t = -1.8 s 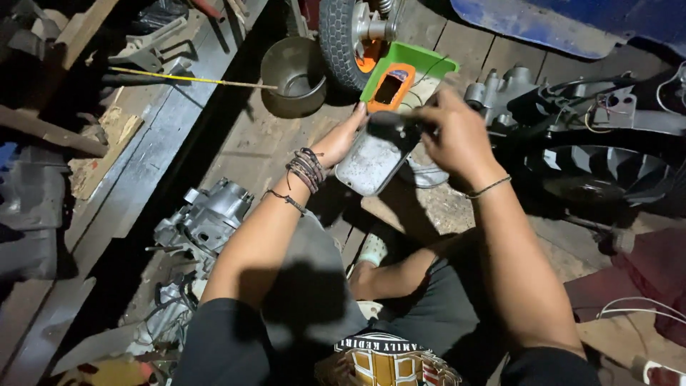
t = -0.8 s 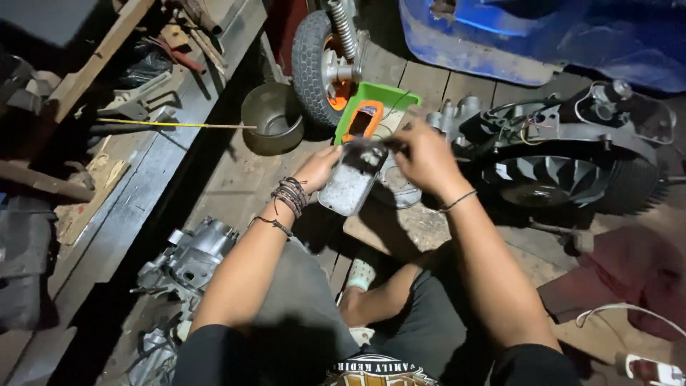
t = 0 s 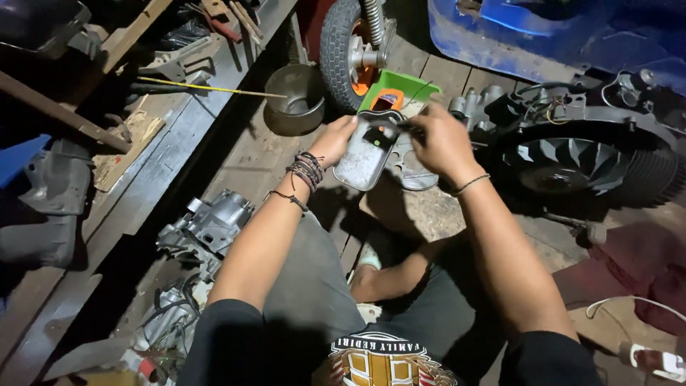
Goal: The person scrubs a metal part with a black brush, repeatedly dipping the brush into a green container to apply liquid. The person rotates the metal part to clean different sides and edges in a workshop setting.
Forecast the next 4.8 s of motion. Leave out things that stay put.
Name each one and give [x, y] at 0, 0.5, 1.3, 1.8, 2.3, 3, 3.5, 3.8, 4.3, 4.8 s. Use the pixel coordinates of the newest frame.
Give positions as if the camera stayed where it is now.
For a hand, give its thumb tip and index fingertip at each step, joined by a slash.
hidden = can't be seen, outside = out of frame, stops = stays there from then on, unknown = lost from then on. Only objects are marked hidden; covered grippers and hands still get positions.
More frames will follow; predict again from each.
black brush: [409, 128] [395, 139] [418, 121] [402, 129] [402, 134] [425, 112] [412, 130] [431, 117] [423, 120] [435, 110]
right hand: [415, 140]/[410, 128] [406, 146]/[400, 139] [431, 136]/[428, 122] [418, 137]/[410, 128] [416, 140]/[409, 136] [436, 132]/[437, 115] [423, 144]/[422, 128] [444, 131]/[443, 114] [436, 133]/[432, 118] [446, 128]/[450, 111]

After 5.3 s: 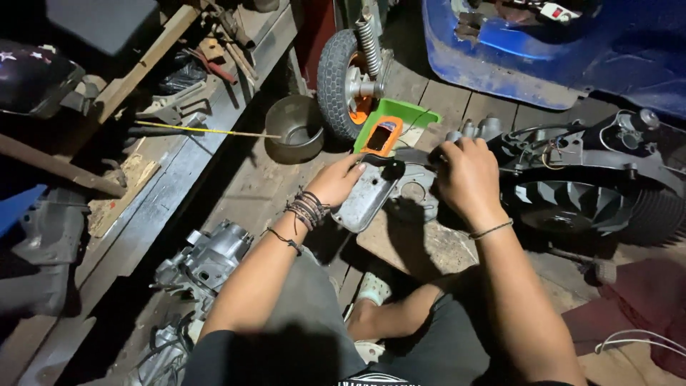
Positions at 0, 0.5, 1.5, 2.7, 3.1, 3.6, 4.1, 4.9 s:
black brush: [430, 158] [423, 161] [399, 168] [414, 158] [420, 156] [416, 161] [401, 173] [404, 168]
left hand: [361, 166]/[362, 158] [363, 162]/[362, 154] [360, 161]/[362, 156] [356, 152]/[361, 150] [356, 152]/[361, 152] [357, 157]/[355, 152] [360, 160]/[357, 153] [362, 162]/[362, 154]
right hand: [443, 172]/[443, 155] [438, 183]/[438, 155] [415, 180]/[415, 165] [424, 172]/[428, 154] [430, 170]/[433, 155] [431, 174]/[428, 154] [416, 183]/[414, 169] [419, 177]/[419, 166]

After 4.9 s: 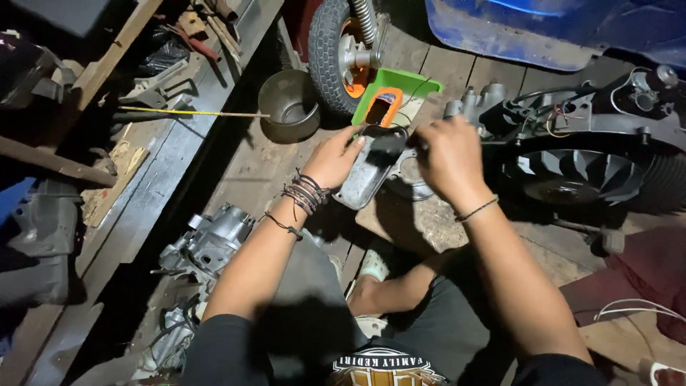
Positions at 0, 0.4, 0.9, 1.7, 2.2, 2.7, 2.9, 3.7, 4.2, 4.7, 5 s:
silver metal cover pan: [369, 166] [361, 165] [359, 152] [367, 136] [361, 118] [345, 107] [340, 108] [373, 123] [370, 124] [359, 121] [329, 108]
black brush: [407, 143] [410, 134] [437, 111] [399, 116] [383, 132] [367, 158] [378, 147] [372, 144] [375, 152] [369, 168] [439, 104]
left hand: [361, 138]/[361, 129] [356, 133]/[354, 127] [342, 128]/[346, 115] [346, 123]/[345, 98] [340, 122]/[334, 91] [318, 116]/[311, 87] [314, 116]/[306, 88] [348, 125]/[348, 100] [343, 125]/[343, 97] [330, 120]/[334, 96] [294, 108]/[302, 91]
right hand: [422, 152]/[423, 140] [425, 140]/[424, 134] [449, 131]/[456, 116] [416, 131]/[414, 117] [401, 145]/[397, 132] [385, 176]/[378, 159] [397, 161]/[393, 146] [387, 163]/[378, 136] [398, 166]/[385, 150] [387, 176]/[380, 169] [449, 120]/[447, 112]

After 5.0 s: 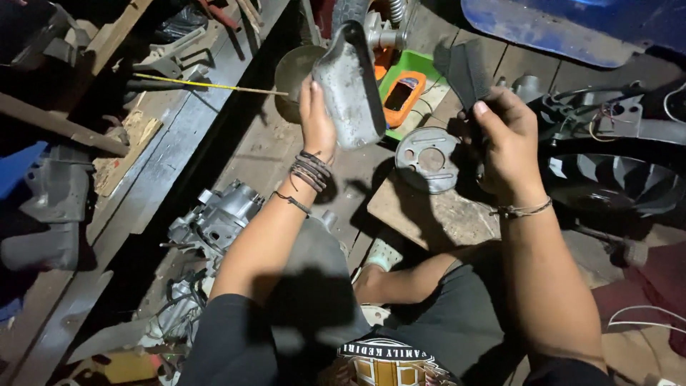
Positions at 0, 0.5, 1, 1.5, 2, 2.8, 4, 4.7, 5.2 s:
silver metal cover pan: [349, 89] [364, 99] [373, 116] [387, 122] [366, 111] [387, 128] [347, 89] [389, 138] [390, 157]
black brush: [469, 90] [489, 89] [456, 141] [435, 147] [489, 130] [497, 136] [478, 169] [484, 117] [468, 112]
left hand: [314, 86]/[323, 69] [334, 89]/[335, 68] [361, 118]/[345, 93] [366, 120]/[366, 94] [357, 113]/[344, 87] [373, 130]/[370, 103] [341, 110]/[323, 89] [371, 135]/[372, 117] [377, 147]/[377, 141]
right hand: [480, 108]/[477, 99] [478, 109]/[481, 92] [427, 128]/[423, 121] [413, 129]/[409, 124] [459, 115]/[458, 106] [463, 114]/[458, 105] [440, 132]/[431, 133] [461, 109]/[459, 103] [446, 118]/[448, 112]

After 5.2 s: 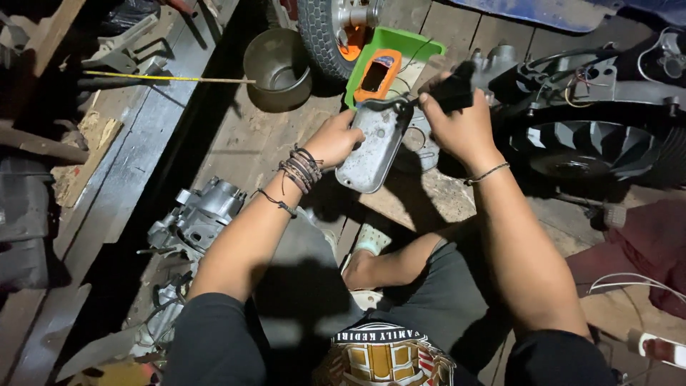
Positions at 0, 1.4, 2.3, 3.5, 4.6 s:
silver metal cover pan: [373, 145] [368, 69] [352, 81] [366, 101] [331, 92]
black brush: [448, 93] [463, 100] [433, 112] [389, 105] [390, 95]
left hand: [358, 135]/[359, 128] [345, 86]/[308, 39] [348, 83]/[346, 69] [370, 140]/[358, 108] [349, 124]/[332, 104]
right hand: [427, 101]/[428, 94] [424, 98]/[431, 102] [389, 120]/[404, 95] [399, 119]/[411, 127] [402, 113]/[415, 119]

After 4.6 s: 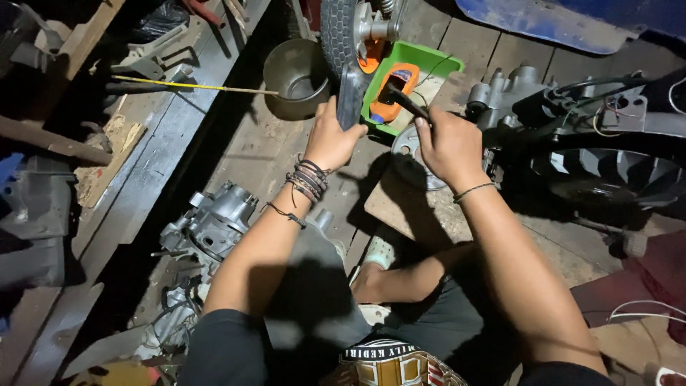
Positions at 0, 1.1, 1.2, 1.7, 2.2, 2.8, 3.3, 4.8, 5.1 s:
silver metal cover pan: [349, 99] [380, 123] [382, 123] [376, 122] [374, 156] [379, 115] [385, 114] [409, 112] [401, 113]
black brush: [408, 105] [389, 112] [387, 113] [421, 95] [431, 86] [389, 117] [382, 115] [495, 89] [486, 93]
left hand: [366, 132]/[349, 111] [386, 147]/[371, 125] [393, 147]/[379, 125] [377, 153]/[365, 119] [380, 154]/[380, 125] [376, 131]/[374, 125] [381, 130]/[378, 124] [377, 118]/[329, 64] [337, 97]/[373, 97]
right hand: [420, 123]/[433, 130] [397, 127]/[410, 132] [394, 129]/[408, 131] [405, 117]/[419, 114] [414, 133]/[429, 120] [404, 138]/[415, 146] [398, 135]/[405, 141] [458, 104]/[470, 103] [455, 102]/[461, 106]

